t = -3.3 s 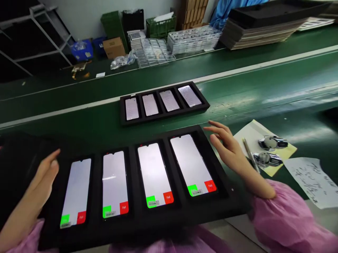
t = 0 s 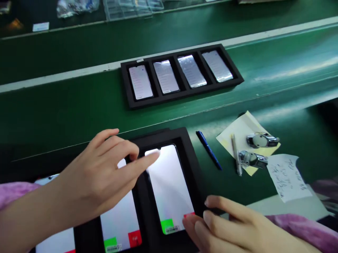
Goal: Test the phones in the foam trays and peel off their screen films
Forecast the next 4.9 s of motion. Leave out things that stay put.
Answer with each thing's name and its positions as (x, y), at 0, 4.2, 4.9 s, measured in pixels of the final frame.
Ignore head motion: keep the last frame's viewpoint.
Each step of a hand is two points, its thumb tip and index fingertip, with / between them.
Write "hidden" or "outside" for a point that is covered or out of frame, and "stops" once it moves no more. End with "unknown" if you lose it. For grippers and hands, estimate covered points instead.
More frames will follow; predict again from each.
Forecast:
black foam tray with four phones: (87, 211) (87, 211) (108, 200)
clear screen film with barcode label: (54, 228) outside (67, 221)
left hand: (129, 170)/(156, 164) outside outside

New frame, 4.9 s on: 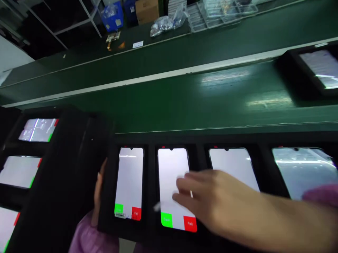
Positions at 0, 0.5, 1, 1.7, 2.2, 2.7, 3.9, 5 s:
black foam tray with four phones: (205, 191) (216, 188) (216, 181) stops
clear screen film with barcode label: (172, 193) (189, 136) (192, 131) (186, 172) (194, 176) stops
clear screen film with handwriting: (129, 183) (129, 183) (129, 183) (129, 183) (116, 194) (144, 173) (144, 131) hidden
left hand: (103, 175)/(114, 157) (116, 162)/(122, 149) (138, 141)/(136, 141) (133, 170)/(136, 170) (92, 189)/(95, 195) (125, 143)/(132, 139) (128, 178)/(140, 166) (104, 182)/(111, 176)
right hand: (183, 194)/(184, 204) (197, 130)/(201, 129) (208, 136)/(215, 137) (191, 200)/(186, 196) unknown

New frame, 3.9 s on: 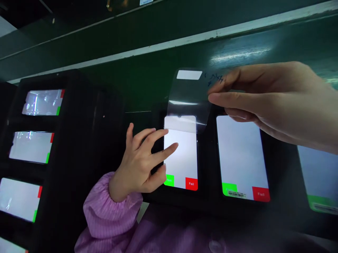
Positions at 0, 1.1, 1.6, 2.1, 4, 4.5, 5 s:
black foam tray with four phones: (283, 162) (283, 162) (283, 162) (283, 162) hidden (280, 165) (336, 173)
clear screen film with handwriting: (187, 100) hidden hidden (180, 140) hidden hidden hidden
left hand: (162, 163)/(177, 147) (133, 168)/(140, 161) (138, 174)/(149, 165) (146, 194)/(154, 177) (199, 166)/(191, 144) (159, 182)/(143, 154) (249, 196)/(248, 165)

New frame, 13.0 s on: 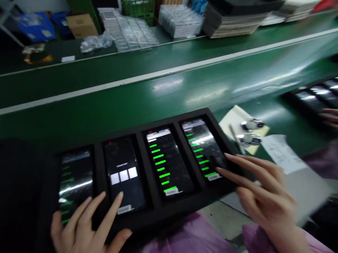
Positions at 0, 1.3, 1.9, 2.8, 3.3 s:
right hand: (236, 182)/(219, 171) (184, 201)/(174, 180) (192, 209)/(178, 192) (71, 252)/(79, 218) (119, 235)/(118, 222)

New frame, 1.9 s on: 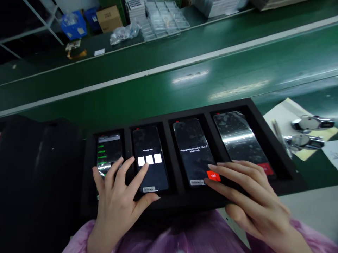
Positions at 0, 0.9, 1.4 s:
left hand: (153, 190)/(146, 166) (126, 167)/(146, 167) (125, 166)/(143, 166)
right hand: (224, 201)/(205, 183) (106, 213)/(112, 189) (149, 208)/(147, 197)

